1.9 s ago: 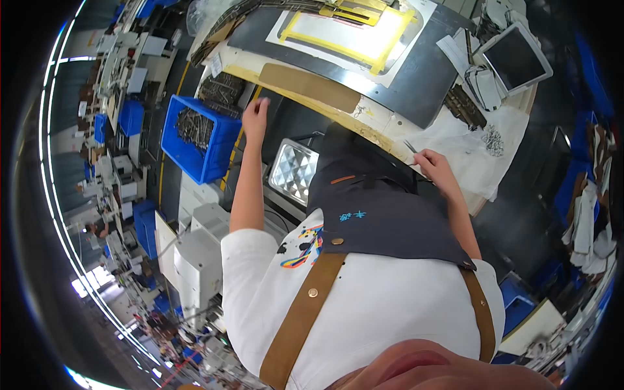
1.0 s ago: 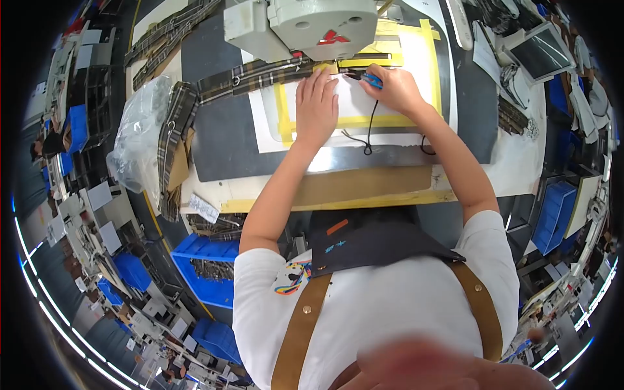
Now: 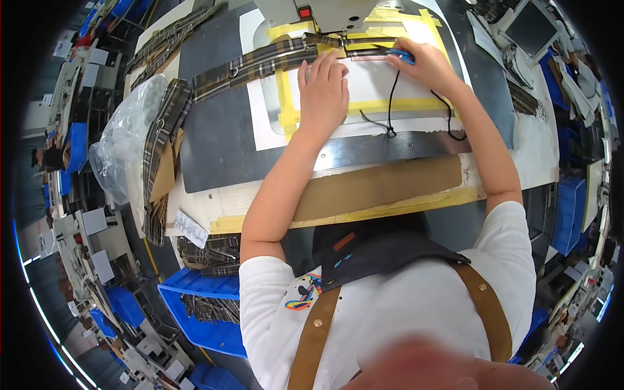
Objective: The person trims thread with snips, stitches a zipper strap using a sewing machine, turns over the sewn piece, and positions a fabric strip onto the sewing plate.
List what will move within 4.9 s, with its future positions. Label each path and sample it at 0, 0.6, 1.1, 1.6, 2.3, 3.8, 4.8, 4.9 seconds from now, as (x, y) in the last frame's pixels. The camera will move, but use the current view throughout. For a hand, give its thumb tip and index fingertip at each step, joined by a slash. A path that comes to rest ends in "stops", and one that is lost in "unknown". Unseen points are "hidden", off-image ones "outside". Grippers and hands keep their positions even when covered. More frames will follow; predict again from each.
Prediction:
blue thread snips: (400, 55) (519, 97) hidden hidden hidden (474, 235) (481, 213) (483, 219)
black cord: (390, 115) (495, 112) (554, 192) (531, 233) (438, 284) (472, 233) (483, 207) hidden
left hand: (345, 82)/(344, 73) (343, 87)/(345, 73) (374, 209)/(382, 201) (514, 225)/(512, 222) (408, 225)/(401, 233) (467, 236)/(479, 223) (533, 181)/(547, 179) (534, 181)/(547, 179)
right hand: (390, 58)/(398, 52) (524, 101)/(529, 96) (585, 178)/(581, 173) (561, 240)/(553, 229) (537, 286)/(538, 280) (473, 239)/(470, 235) (483, 210)/(481, 207) (486, 216)/(484, 213)

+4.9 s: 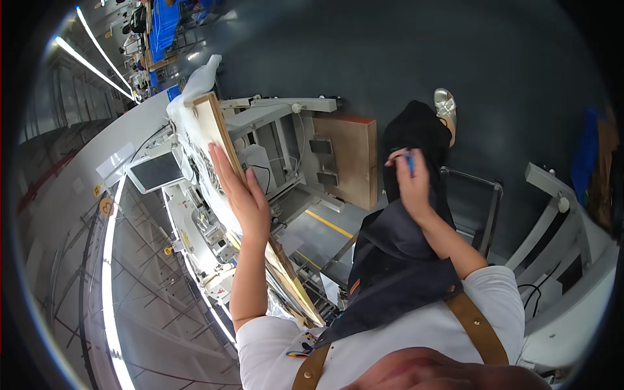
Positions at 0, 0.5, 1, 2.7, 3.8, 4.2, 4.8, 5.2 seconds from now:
blue thread snips: (409, 162) hidden hidden hidden (191, 282) (142, 249) (191, 190) (194, 214)
black cord: hidden hidden hidden hidden (233, 281) (170, 233) (196, 187) (194, 198)
left hand: (246, 169)/(217, 145) (245, 175)/(215, 152) (244, 182)/(210, 166) (233, 178)/(214, 162) (294, 309)/(286, 306) (294, 305)/(286, 304) (295, 306)/(289, 302) (296, 306)/(291, 302)
right hand: (403, 154)/(398, 155) outside outside (298, 30)/(295, 31) (194, 270)/(197, 265) (139, 242)/(141, 236) (199, 182)/(196, 172) (206, 198)/(205, 192)

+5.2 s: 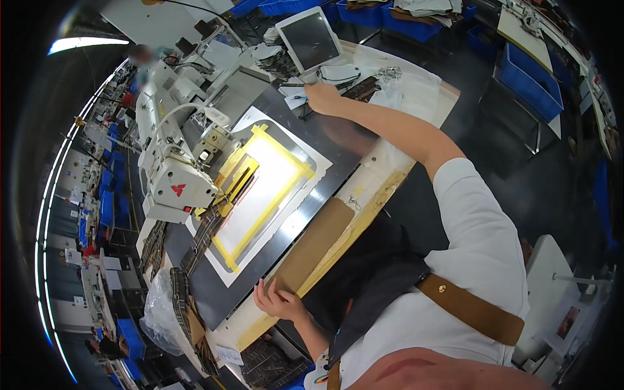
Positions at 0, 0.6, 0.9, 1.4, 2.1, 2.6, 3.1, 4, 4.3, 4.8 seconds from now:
blue thread snips: (303, 92) (299, 104) (306, 93) (445, 65) (523, 92) (409, 77) (414, 93) stops
black cord: (295, 88) (287, 109) (298, 115) (361, 124) (409, 129) (369, 148) (428, 131) (418, 149) (419, 136) (434, 126)
left hand: (275, 292)/(273, 281) (274, 290)/(273, 281) (274, 244)/(263, 231) (311, 149)/(316, 150) (278, 159)/(284, 164) (263, 153)/(258, 135) (352, 147)/(354, 133) (427, 191)/(424, 187) (411, 196)/(414, 192) (433, 192)/(437, 189)
right hand: (311, 101)/(313, 98) (300, 114)/(305, 106) (294, 103)/(298, 108) (434, 66)/(423, 76) (527, 88)/(518, 83) (407, 83)/(408, 75) (368, 160)/(361, 145) (436, 196)/(434, 194) (431, 204)/(434, 197) (436, 217)/(444, 199)

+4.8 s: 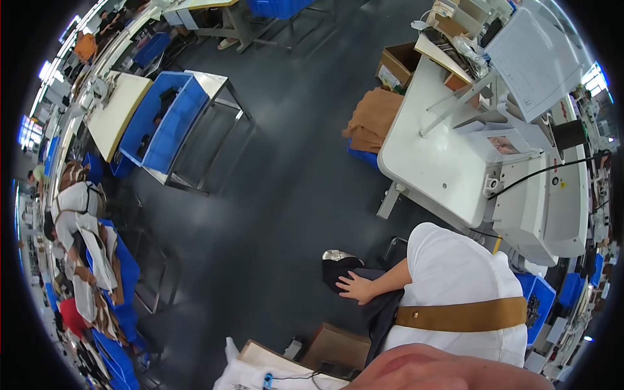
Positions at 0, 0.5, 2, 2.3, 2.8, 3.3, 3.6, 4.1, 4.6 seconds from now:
black cord: (300, 377) (300, 377) outside outside outside outside outside outside outside
left hand: (364, 356)/(361, 354) (366, 358)/(362, 356) outside outside outside outside outside outside outside
right hand: (361, 305)/(339, 295) (371, 306)/(353, 295) outside outside outside outside outside outside (283, 380)/(286, 377)

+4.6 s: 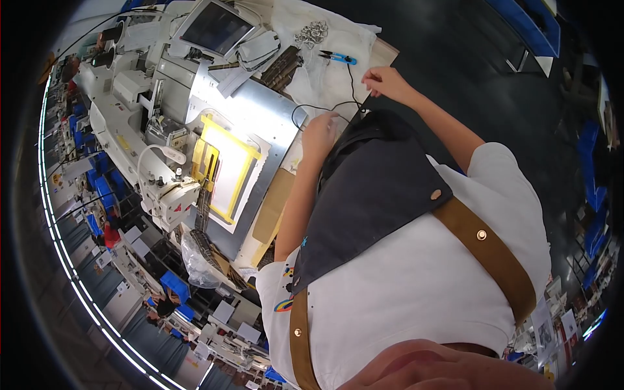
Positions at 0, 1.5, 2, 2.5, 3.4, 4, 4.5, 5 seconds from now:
black cord: (331, 108) (332, 107) (329, 110) (312, 93) (328, 113) (324, 136) (317, 121) (317, 123)
left hand: (334, 122)/(334, 115) (313, 89)/(311, 91) (309, 92)/(314, 91) (310, 94)/(311, 97) (292, 88)/(301, 94) (297, 69)/(300, 65) (285, 69)/(285, 64) (287, 70)/(287, 66)
right hand: (364, 82)/(364, 84) (325, 83)/(324, 87) (322, 80)/(324, 81) (322, 97)/(317, 92) (314, 64)/(312, 66) (288, 16)/(288, 19) (272, 22)/(274, 22) (266, 24)/(269, 26)

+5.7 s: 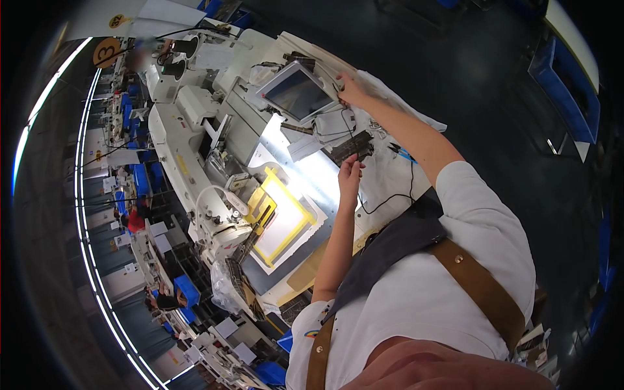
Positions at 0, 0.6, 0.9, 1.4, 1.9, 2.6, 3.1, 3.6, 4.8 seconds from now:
black cord: (373, 210) (373, 210) (374, 207) (377, 199) stops
left hand: (357, 161)/(357, 154) (353, 154)/(356, 150) (352, 150)/(358, 146) (350, 139)/(358, 130) (345, 104)/(350, 110) (340, 106)/(345, 106) (340, 104)/(343, 107) (338, 104)/(342, 107) (342, 110)/(338, 112)
right hand: (337, 93)/(336, 91) (335, 88)/(332, 86) (339, 88)/(337, 84) (349, 110)/(350, 107) (351, 105)/(351, 104) (346, 101)/(346, 101) (349, 100)/(350, 102) (344, 105)/(345, 103) (336, 106)/(339, 105)

